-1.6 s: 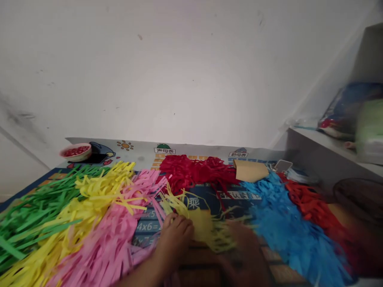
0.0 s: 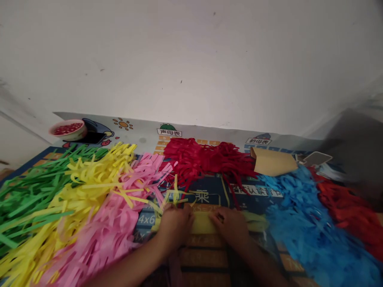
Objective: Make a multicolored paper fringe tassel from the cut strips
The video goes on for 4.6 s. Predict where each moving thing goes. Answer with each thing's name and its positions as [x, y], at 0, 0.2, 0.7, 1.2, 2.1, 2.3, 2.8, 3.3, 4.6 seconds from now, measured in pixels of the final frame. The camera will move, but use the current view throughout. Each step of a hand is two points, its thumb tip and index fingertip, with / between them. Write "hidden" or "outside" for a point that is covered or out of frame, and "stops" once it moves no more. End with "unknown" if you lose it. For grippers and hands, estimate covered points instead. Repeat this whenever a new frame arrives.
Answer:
yellow fringed paper sheet: [202, 222] [204, 221] [206, 220] [202, 215] [203, 213] [203, 213] [201, 213] stops
left hand: [191, 214]/[188, 216] [192, 215]/[192, 213] [194, 228]/[194, 225] [188, 217]/[188, 223] [194, 224]/[192, 220] [197, 221]/[194, 219] [186, 212]/[188, 215] [187, 209]/[187, 214] [192, 214]/[193, 215]
right hand: [212, 213]/[213, 218] [220, 212]/[220, 214] [225, 235]/[214, 222] [216, 217]/[218, 221] [212, 220]/[212, 222] [209, 215]/[211, 216] [217, 213]/[218, 214] [217, 210]/[218, 211] [207, 214]/[206, 215]

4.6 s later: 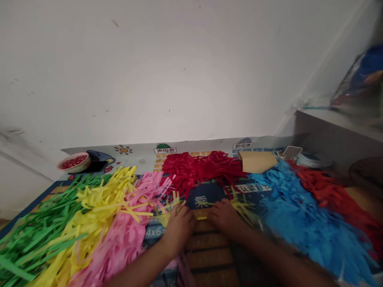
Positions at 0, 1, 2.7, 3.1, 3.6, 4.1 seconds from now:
yellow fringed paper sheet: [202, 218] [204, 213] hidden [202, 263] [199, 271] [200, 277]
right hand: [208, 216]/[207, 218] [209, 215]/[211, 217] [268, 192]/[265, 193] [217, 240]/[217, 241] [211, 244]/[212, 243] [212, 243]/[214, 243]

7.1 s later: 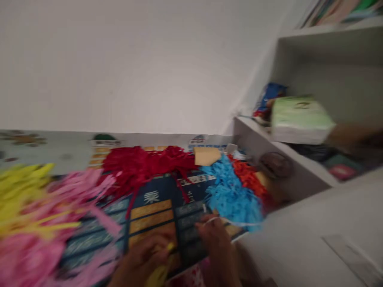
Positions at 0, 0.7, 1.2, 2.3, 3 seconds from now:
yellow fringed paper sheet: [160, 269] outside [113, 286] outside outside
white string: [220, 219] [156, 206] [136, 236] [131, 261] [144, 243]
left hand: [166, 254]/[166, 261] [120, 253]/[122, 252] [115, 250]/[113, 250] [124, 253]/[122, 254] [129, 259]/[128, 258]
right hand: [207, 229]/[203, 231] [150, 222]/[147, 231] [142, 243]/[140, 256] [135, 267]/[130, 274] [150, 240]/[147, 252]

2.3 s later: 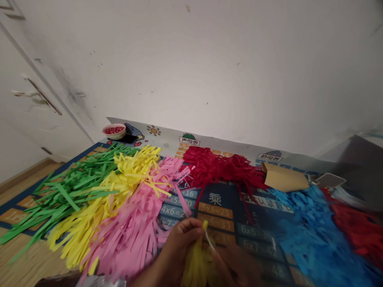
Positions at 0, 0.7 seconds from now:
yellow fringed paper sheet: [198, 257] [200, 264]
white string: [209, 241] [219, 233]
left hand: [204, 230]/[200, 229] [209, 238]/[205, 235]
right hand: [216, 249]/[206, 250] [225, 233]/[219, 242]

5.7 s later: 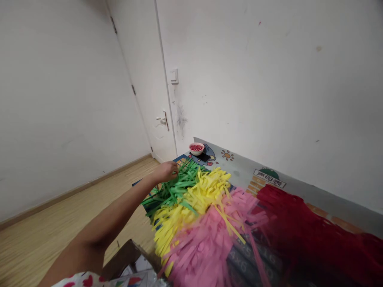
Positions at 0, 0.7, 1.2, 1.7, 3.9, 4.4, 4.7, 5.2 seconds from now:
green fringed paper sheet: hidden [185, 138] [246, 157] [299, 286] stops
stack of green fringed paper: [177, 183] [178, 173] [224, 209] [217, 214] [253, 172] [257, 174] [253, 176] [247, 176]
left hand: [181, 173]/[178, 172] [178, 115]/[180, 113] [284, 121]/[288, 123] [259, 181]/[256, 173] [247, 169]/[243, 165] [254, 187]/[254, 183] [242, 179]/[243, 173] [245, 178]/[246, 174]

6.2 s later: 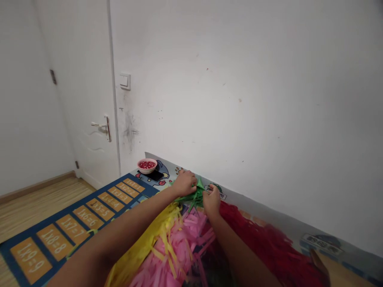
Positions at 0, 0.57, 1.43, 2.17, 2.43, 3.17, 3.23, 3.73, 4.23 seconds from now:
stack of green fringed paper: [196, 194] [198, 191] [197, 197] [198, 195] [198, 195] [194, 174] [194, 170] [189, 191] [192, 197]
left hand: [198, 187]/[195, 186] [198, 179]/[196, 177] [197, 188]/[193, 185] [191, 183]/[187, 180] [191, 183]/[187, 180] [186, 161]/[190, 164] [182, 164]/[188, 165] [173, 197]/[173, 193] [186, 199]/[187, 193]
right hand: [205, 191]/[208, 185] [201, 179]/[202, 182] [201, 185]/[205, 177] [207, 186]/[207, 186] [207, 190]/[207, 188] [211, 180]/[206, 180] [209, 182]/[204, 183] [226, 192]/[223, 193] [226, 218]/[222, 205]

